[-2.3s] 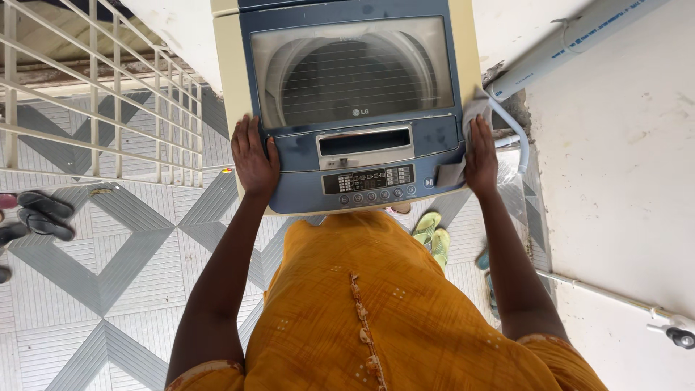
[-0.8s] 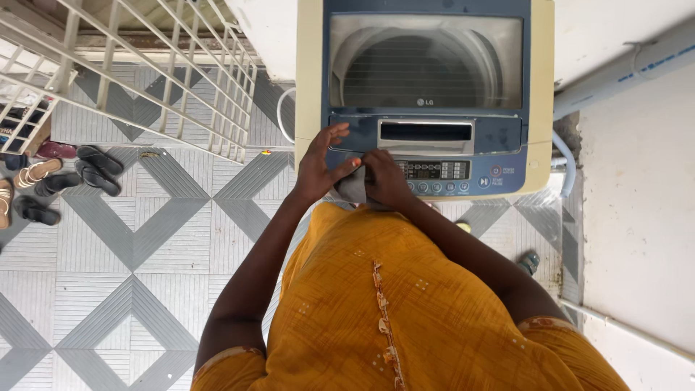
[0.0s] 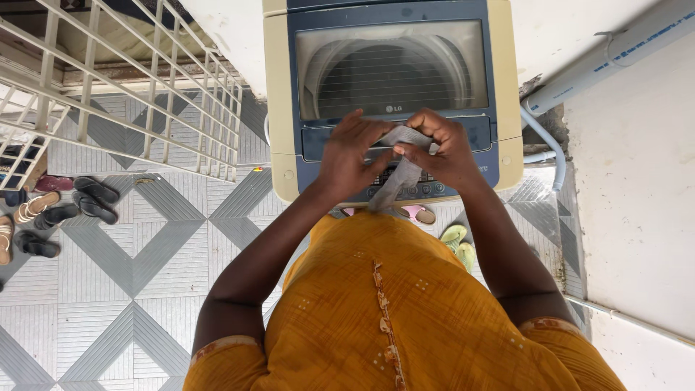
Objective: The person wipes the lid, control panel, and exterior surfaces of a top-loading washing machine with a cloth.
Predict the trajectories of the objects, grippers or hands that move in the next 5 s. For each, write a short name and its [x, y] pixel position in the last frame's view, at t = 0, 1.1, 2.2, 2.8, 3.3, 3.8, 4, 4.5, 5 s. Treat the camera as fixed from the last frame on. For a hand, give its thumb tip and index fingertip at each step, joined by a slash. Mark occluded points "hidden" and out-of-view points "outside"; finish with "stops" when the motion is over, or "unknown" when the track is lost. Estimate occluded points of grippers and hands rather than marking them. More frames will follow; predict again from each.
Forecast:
grey cleaning cloth: [402, 163] [407, 140] [391, 141] [415, 141] [311, 159] [327, 133] [378, 120] [440, 123] [307, 130]
left hand: [398, 156]/[390, 122] [393, 167]/[404, 151] [393, 163]/[391, 145] [415, 170]/[411, 134] [304, 183]/[296, 162] [343, 157]/[325, 123] [393, 148]/[386, 112] [448, 164]/[450, 121] [313, 167]/[285, 136]
right hand: [396, 149]/[404, 138] [444, 161]/[443, 147] [400, 157]/[402, 147] [445, 152]/[452, 133] [345, 173]/[332, 151] [355, 161]/[353, 141] [412, 155]/[415, 141] [454, 155]/[471, 133] [316, 164]/[313, 135]

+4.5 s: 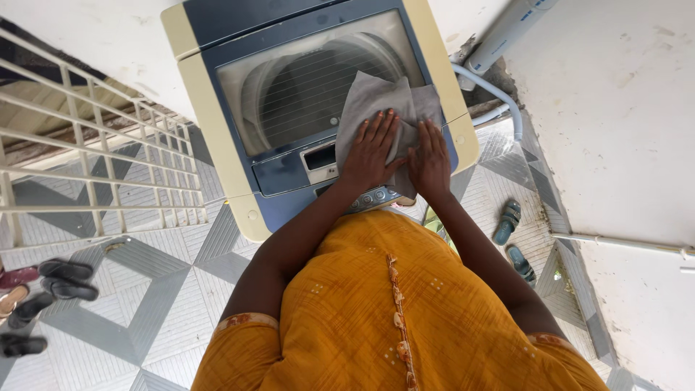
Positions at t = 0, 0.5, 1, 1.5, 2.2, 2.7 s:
grey cleaning cloth: [389, 122] [261, 164] [237, 160] [220, 99] [216, 37] [200, 46]
left hand: [408, 159]/[397, 117] [278, 197]/[241, 176] [258, 192]/[233, 171] [235, 123]/[212, 97] [215, 46]/[201, 23] [213, 81]/[195, 54]
right hand: [411, 148]/[421, 123] [280, 194]/[269, 166] [262, 192]/[246, 170] [239, 123]/[226, 98] [224, 47]/[215, 23] [222, 84]/[213, 61]

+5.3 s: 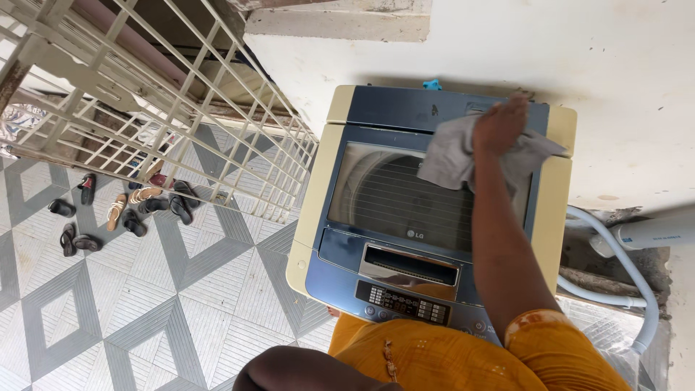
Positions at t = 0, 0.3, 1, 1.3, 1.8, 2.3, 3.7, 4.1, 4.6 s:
grey cleaning cloth: [478, 152] [400, 129] [341, 113] [416, 106] [519, 170] [478, 288] [409, 289] [452, 314] [372, 282]
right hand: [501, 102]/[525, 93] [357, 98]/[357, 80] [322, 114]/[323, 92] [407, 92]/[422, 70] [529, 166]/[558, 143] [480, 296]/[500, 271] [402, 310]/[415, 284] [434, 331]/[463, 312] [344, 290]/[348, 258]

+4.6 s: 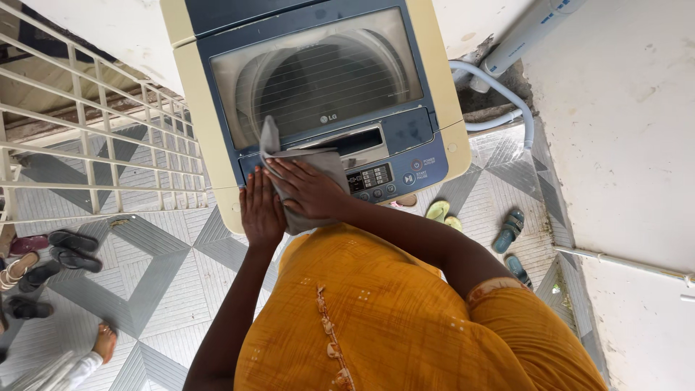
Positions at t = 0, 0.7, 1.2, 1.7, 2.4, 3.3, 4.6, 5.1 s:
grey cleaning cloth: [304, 182] [421, 152] [350, 164] [279, 179] [414, 143] [256, 169] [372, 37] [226, 84]
left hand: [280, 195]/[267, 172] [409, 172]/[414, 140] [326, 193]/[338, 171] [284, 209]/[274, 187] [410, 171]/[418, 143] [255, 178]/[228, 161] [225, 178]/[190, 163] [227, 178]/[195, 163]
right hand: [282, 201]/[268, 171] [407, 177]/[427, 148] [342, 191]/[340, 158] [288, 206]/[274, 178] [422, 169]/[437, 138] [258, 172]/[240, 151] [367, 16]/outside [203, 73]/[193, 46]

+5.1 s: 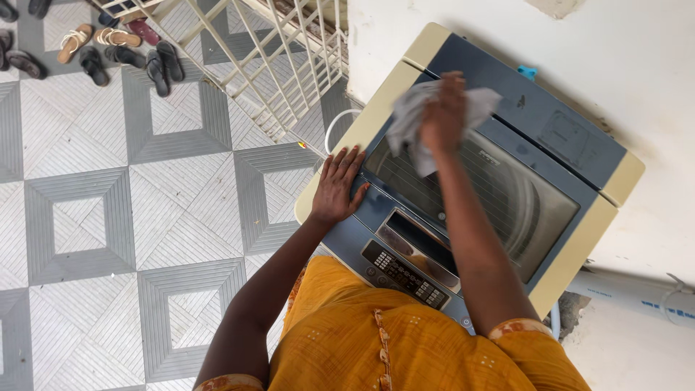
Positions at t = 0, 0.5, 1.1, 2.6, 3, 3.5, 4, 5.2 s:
grey cleaning cloth: [432, 122] [406, 91] [568, 127] [386, 230] [424, 257] [533, 274] [556, 174] [594, 184]
left hand: [367, 186]/[360, 152] [362, 178]/[356, 154] [361, 184]/[359, 160] [370, 184]/[367, 157] [373, 187]/[369, 161] stops
right hand: [430, 100]/[446, 78] [398, 76]/[398, 53] [585, 125]/[608, 110] [389, 244]/[390, 220] [441, 270]/[445, 250] [552, 276]/[585, 282] [593, 164]/[628, 170] [602, 202]/[632, 189]

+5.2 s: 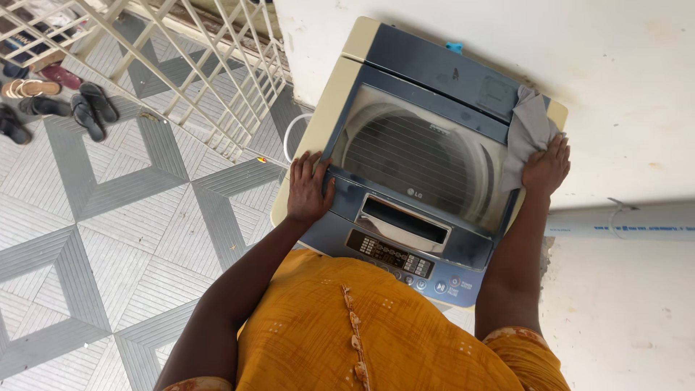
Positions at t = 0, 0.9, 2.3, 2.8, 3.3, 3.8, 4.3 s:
grey cleaning cloth: [530, 136] [404, 239] [430, 250] [308, 214] [384, 214] [422, 239] [304, 191]
left hand: [332, 181]/[329, 157] [335, 182]/[321, 156] [407, 270]/[425, 265] [308, 229]/[305, 214] [384, 231]/[392, 195] [400, 250]/[419, 230] [283, 215]/[282, 190]
right hand: [540, 150]/[561, 133] [401, 261]/[424, 241] [439, 284]/[455, 264] [315, 221]/[324, 191] [400, 220]/[414, 196] [431, 268]/[440, 244] [302, 208]/[302, 180]

